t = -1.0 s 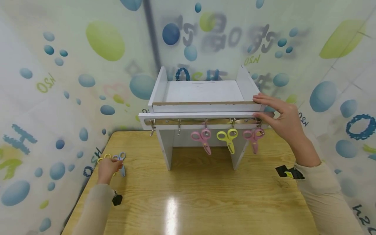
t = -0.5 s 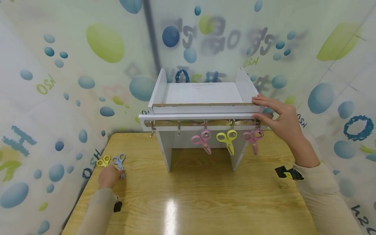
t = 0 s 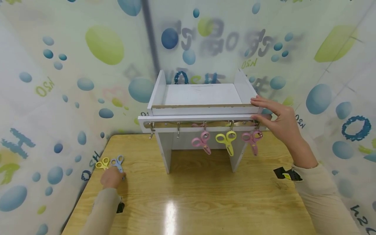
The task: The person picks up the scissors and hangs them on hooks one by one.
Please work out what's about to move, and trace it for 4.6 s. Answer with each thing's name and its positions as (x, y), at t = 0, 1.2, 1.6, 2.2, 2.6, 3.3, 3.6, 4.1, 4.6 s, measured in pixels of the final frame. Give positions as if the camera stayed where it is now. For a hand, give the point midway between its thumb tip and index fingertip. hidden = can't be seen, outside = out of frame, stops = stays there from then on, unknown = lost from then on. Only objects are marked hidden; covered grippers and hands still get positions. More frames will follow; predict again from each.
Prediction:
light blue scissors: (119, 166) (130, 162) (126, 153) (113, 118) (111, 107) (149, 127) (162, 135) (170, 142) (174, 147)
left hand: (118, 178) (126, 176) (124, 163) (118, 131) (118, 123) (152, 146) (163, 154) (170, 159) (173, 164)

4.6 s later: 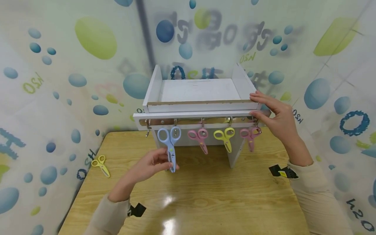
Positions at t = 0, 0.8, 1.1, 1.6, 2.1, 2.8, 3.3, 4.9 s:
left hand: (170, 163) (176, 163) (180, 159) (181, 157) (170, 164) (104, 172) (97, 173) unknown

